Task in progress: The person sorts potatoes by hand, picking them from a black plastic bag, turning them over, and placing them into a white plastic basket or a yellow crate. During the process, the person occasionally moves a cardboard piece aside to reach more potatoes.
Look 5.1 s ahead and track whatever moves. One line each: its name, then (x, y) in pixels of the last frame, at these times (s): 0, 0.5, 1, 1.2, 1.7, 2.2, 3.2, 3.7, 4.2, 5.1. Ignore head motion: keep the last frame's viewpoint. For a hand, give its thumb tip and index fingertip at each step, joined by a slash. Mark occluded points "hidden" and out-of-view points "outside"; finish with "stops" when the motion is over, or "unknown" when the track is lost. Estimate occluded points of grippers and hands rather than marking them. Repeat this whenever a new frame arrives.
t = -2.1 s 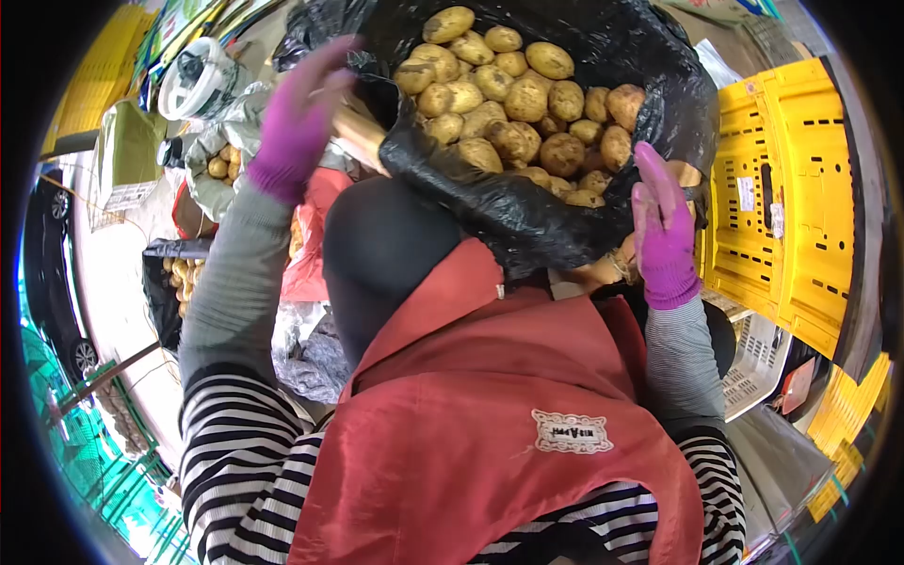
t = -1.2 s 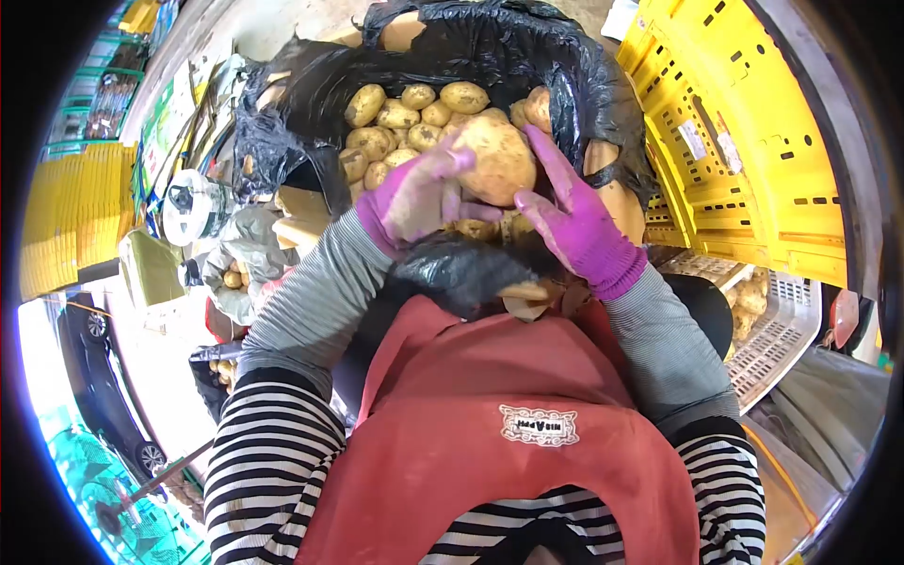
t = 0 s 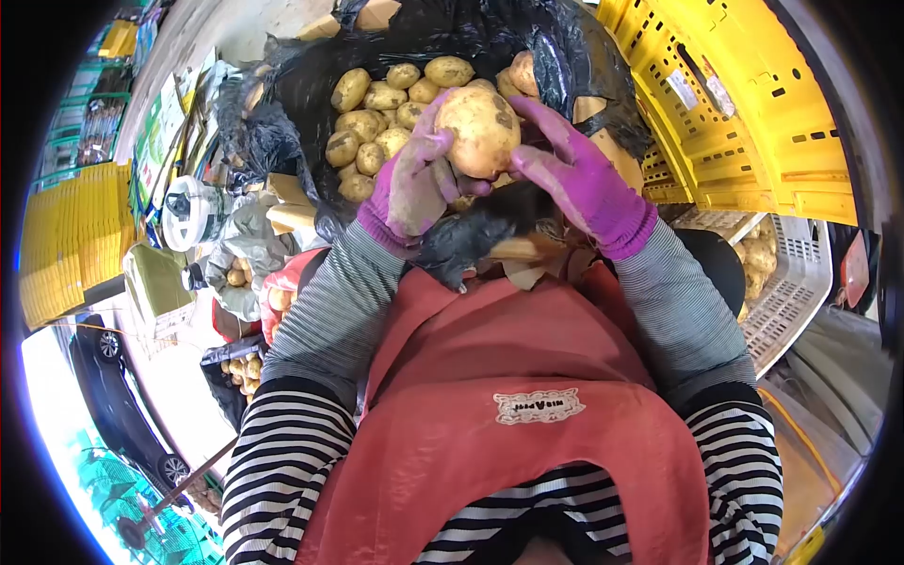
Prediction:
round blemished potato: (477, 131) (497, 160) (484, 160) (302, 184) (291, 329) (307, 350) hidden hidden hidden hidden
large oblong tan potato: (456, 187) (456, 187) (456, 187) (456, 187) (456, 187) (456, 187) (456, 187) (456, 187) (466, 179) (495, 142)
left hand: (448, 134)/(464, 96) (473, 158)/(483, 113) (435, 154)/(489, 120) (253, 214)/(291, 143) (284, 335)/(272, 324) (322, 353)/(311, 353) (302, 257)/(288, 220) (448, 191)/(456, 170) (489, 170)/(498, 160) (460, 109)/(495, 100)
right hand: (519, 158)/(511, 107) (526, 155)/(510, 139) (532, 148)/(510, 136) (543, 138)/(527, 97) (542, 140)/(531, 110) unknown

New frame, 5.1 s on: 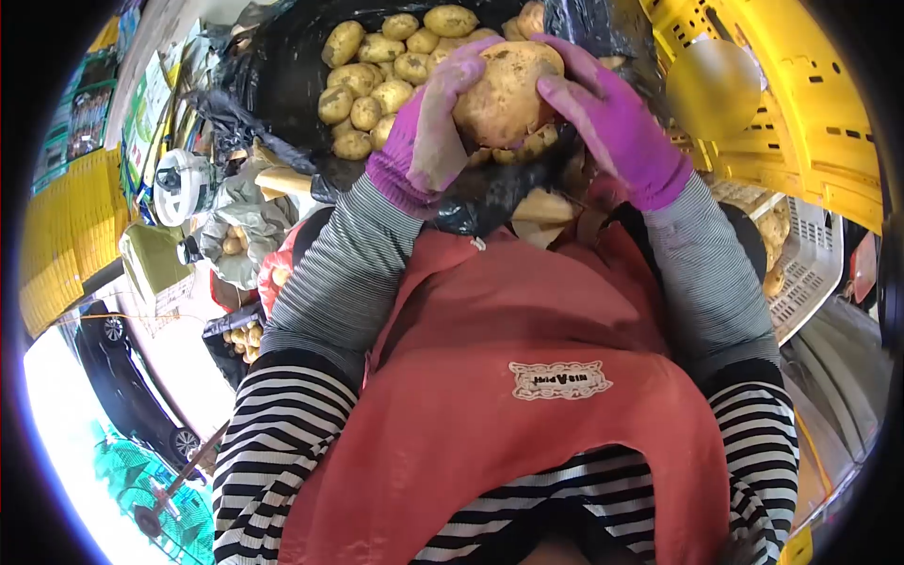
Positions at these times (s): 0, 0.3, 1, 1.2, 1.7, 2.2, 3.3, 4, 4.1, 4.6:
large oblong tan potato: (507, 93) (501, 104) (797, 236) (819, 304) hidden hidden hidden hidden hidden hidden
oval yellow potato: (422, 148) (422, 148) (422, 148) (428, 157) (419, 159) (500, 113) (771, 302) hidden hidden hidden
left hand: (467, 54)/(507, 46) (454, 62)/(497, 77) (455, 42)/(458, 40) (455, 151)/(451, 129) (445, 153)/(440, 137) (444, 69)/(498, 108) (420, 42)/(434, 29) (486, 132)/(462, 121) (486, 128)/(460, 127) (468, 154)/(478, 143)
right hand: (541, 88)/(540, 44) (552, 85)/(530, 50) (753, 230)/(755, 193) (822, 316)/(820, 283) (817, 261)/(813, 227) (532, 117)/(519, 84) (781, 296)/(784, 291) (692, 43)/(657, 19) (695, 33)/(662, 12) (669, 32)/(636, 17)

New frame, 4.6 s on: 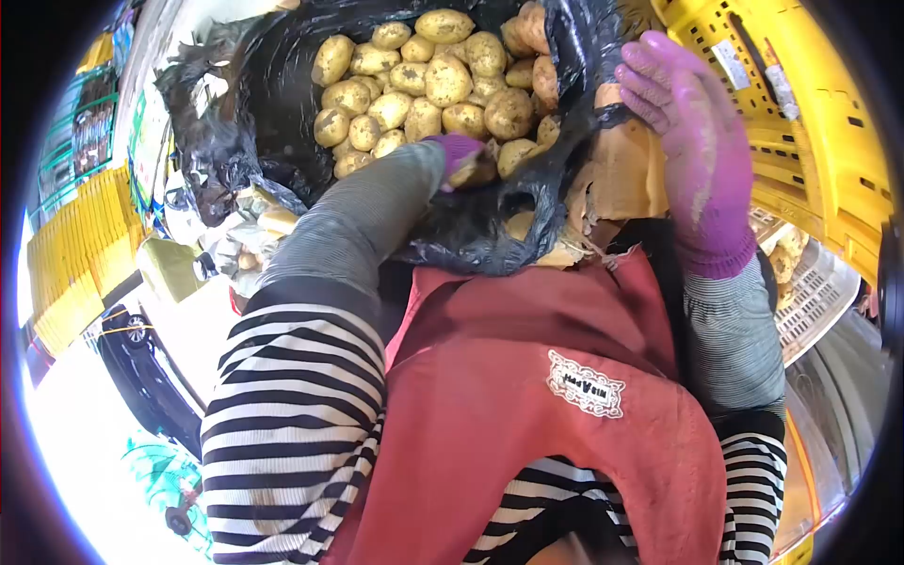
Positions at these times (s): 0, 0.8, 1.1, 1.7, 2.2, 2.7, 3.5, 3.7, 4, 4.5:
round potato with dark patches: (473, 168) (711, 64) (701, 46) (706, 87) hidden hidden hidden hidden hidden hidden
round brownish potato: (508, 113) hidden hidden (413, 68) (834, 370) hidden hidden hidden hidden hidden
speckled oval potato: (446, 79) (446, 79) (446, 79) (446, 79) (446, 79) (446, 79) (446, 79) (451, 73) (448, 79) (494, 133)
left hand: (471, 173)/(482, 158) (535, 108)/(511, 95) (530, 108)/(512, 85) (368, 18)/(460, 14) (852, 370)/(857, 290) (646, 127)/(608, 63) (443, 90)/(437, 68) (471, 95)/(454, 60) (468, 66)/(445, 44) (483, 156)/(492, 74)
right hand: (689, 68)/(648, 40) (639, 101)/(645, 50) (671, 82)/(709, 33) (741, 72)/(662, 16) (838, 405)/(855, 364) (810, 302)/(797, 269) unknown

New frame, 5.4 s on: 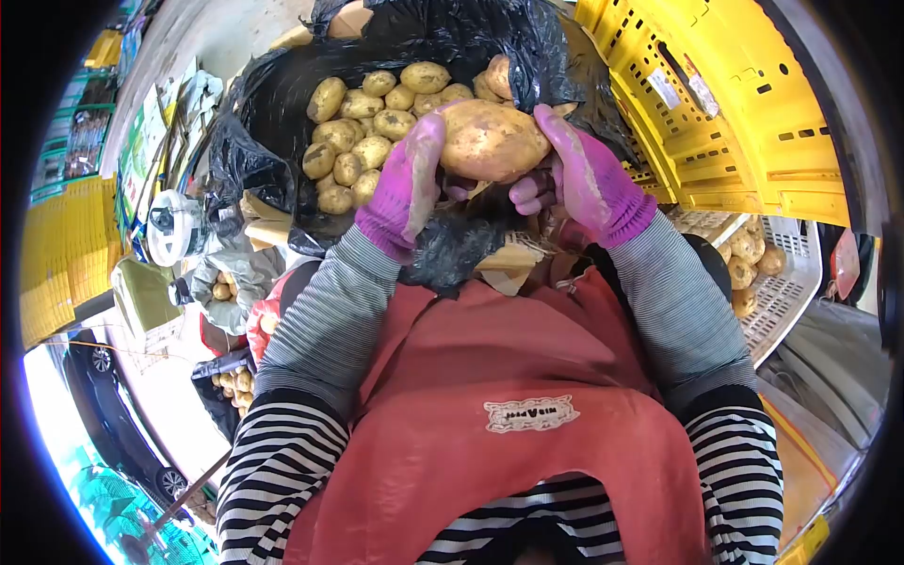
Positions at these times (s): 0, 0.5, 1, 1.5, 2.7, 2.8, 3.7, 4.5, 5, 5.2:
speckled oval potato: (490, 140) (476, 123) (514, 141) hidden hidden hidden hidden hidden hidden hidden
yellow potato with dirt spots: hidden hidden hidden hidden (425, 208) (439, 190) (498, 161) hidden hidden hidden
round golden potato: hidden hidden hidden hidden hidden hidden hidden (465, 135) (495, 153) (530, 154)
left hand: (435, 114)/(466, 116) (443, 142)/(437, 82) (424, 152)/(442, 135) (349, 82)/(383, 62) (432, 199)/(444, 200) (449, 173)/(458, 172) (443, 125)/(483, 129) (414, 106)/(472, 109) (432, 118)/(499, 121) (513, 194)/(487, 102)
right hand: (543, 109)/(504, 147) (511, 171)/(518, 78) (563, 141)/(513, 101) unknown

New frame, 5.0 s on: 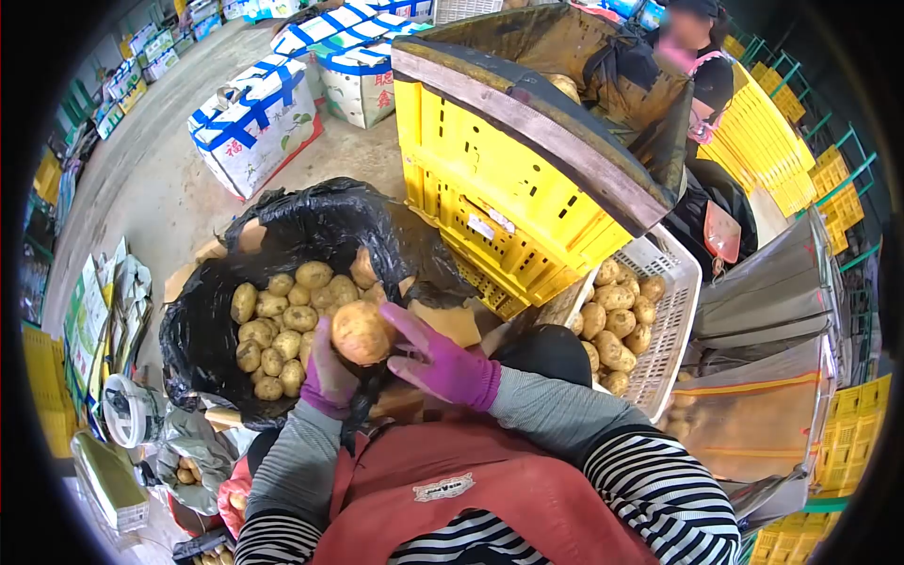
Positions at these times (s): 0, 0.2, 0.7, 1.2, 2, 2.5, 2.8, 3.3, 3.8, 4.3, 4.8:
round golden potato: (363, 332) (380, 327) (355, 361) (359, 353) (364, 354) (823, 332) hidden hidden hidden hidden hidden
left hand: (321, 318)/(364, 308) (375, 355)/(350, 300) (344, 371)/(324, 331) (326, 359)/(364, 339) (327, 349)/(359, 323) (290, 367)/(294, 328) (270, 343)/(288, 310) (209, 322)/(239, 295) (224, 316)/(251, 294) (334, 338)/(341, 326) (281, 284)/(294, 284)
right hand: (397, 361)/(389, 303) (407, 346)/(399, 291) (390, 330)/(362, 338) (392, 333)/(370, 357) (387, 383)/(379, 316) (839, 368)/(824, 311) (835, 366)/(821, 319) (764, 305)/(738, 273) (756, 303)/(729, 272) (448, 277)/(415, 270) (459, 226)/(422, 231)

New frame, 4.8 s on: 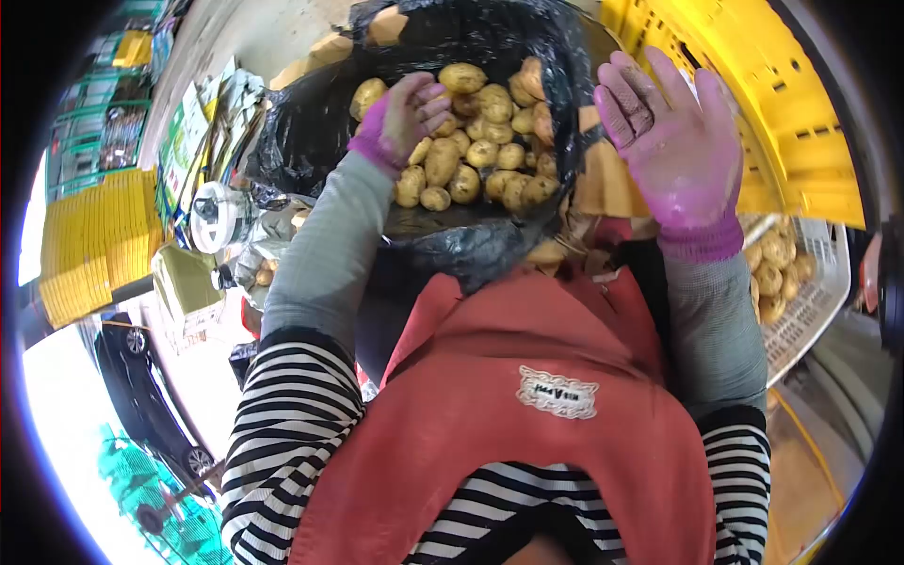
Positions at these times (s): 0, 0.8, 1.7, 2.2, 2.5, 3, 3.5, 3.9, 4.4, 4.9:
mud-spotted oval potato: (493, 103) (485, 88) (514, 137) (514, 139) outside hidden hidden hidden hidden hidden
smooth oval yellow potato: (462, 78) (462, 78) (462, 78) (462, 78) (462, 78) (462, 78) (462, 78) (462, 72) (479, 122) (485, 150)
left hand: (416, 76)/(434, 80) (469, 85)/(484, 69) (444, 124)/(475, 152) (458, 132)/(466, 110) (468, 125)/(477, 107) (454, 107)/(463, 104) (458, 72)/(439, 74) (450, 56)/(465, 57) (434, 84)/(499, 77) (425, 125)/(467, 109)
right hand: (708, 73)/(646, 54) (667, 56)/(619, 44) (538, 146)/(524, 112) (518, 157)/(513, 110) unknown

